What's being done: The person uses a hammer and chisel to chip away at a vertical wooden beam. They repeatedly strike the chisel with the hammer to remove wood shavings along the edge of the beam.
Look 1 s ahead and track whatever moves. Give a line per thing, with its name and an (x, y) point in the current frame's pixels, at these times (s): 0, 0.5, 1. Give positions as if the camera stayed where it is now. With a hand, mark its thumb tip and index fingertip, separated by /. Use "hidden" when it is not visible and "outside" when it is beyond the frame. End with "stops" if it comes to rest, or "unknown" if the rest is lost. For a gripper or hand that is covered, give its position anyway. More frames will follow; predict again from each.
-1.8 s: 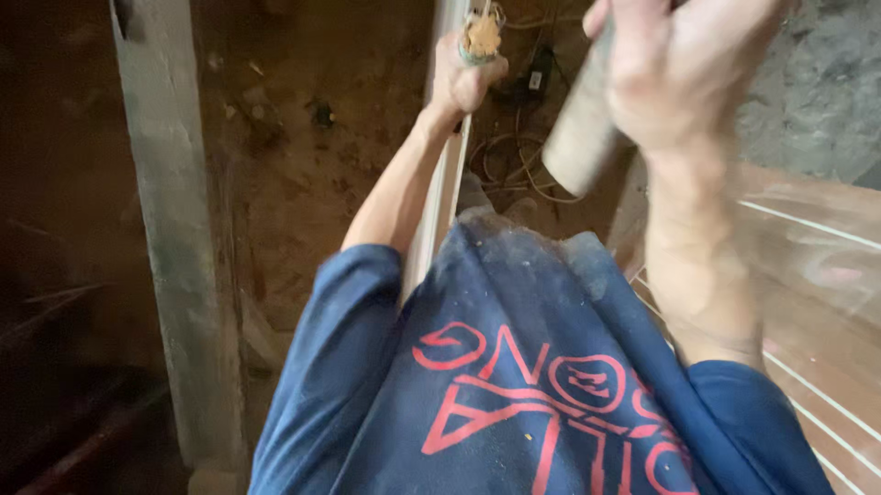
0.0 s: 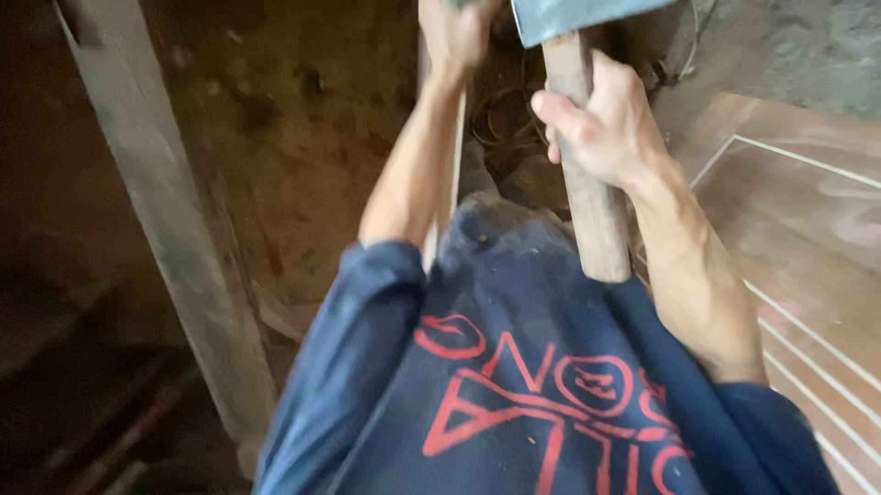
steel hatchet with wooden handle: (569, 76) (589, 119) (610, 142)
chisel with frayed wooden handle: (465, 4) outside hidden
left hand: (489, 1)/(484, 8) outside unknown
right hand: (541, 104)/(555, 100) (559, 132)/(568, 132) (575, 163)/(586, 163)

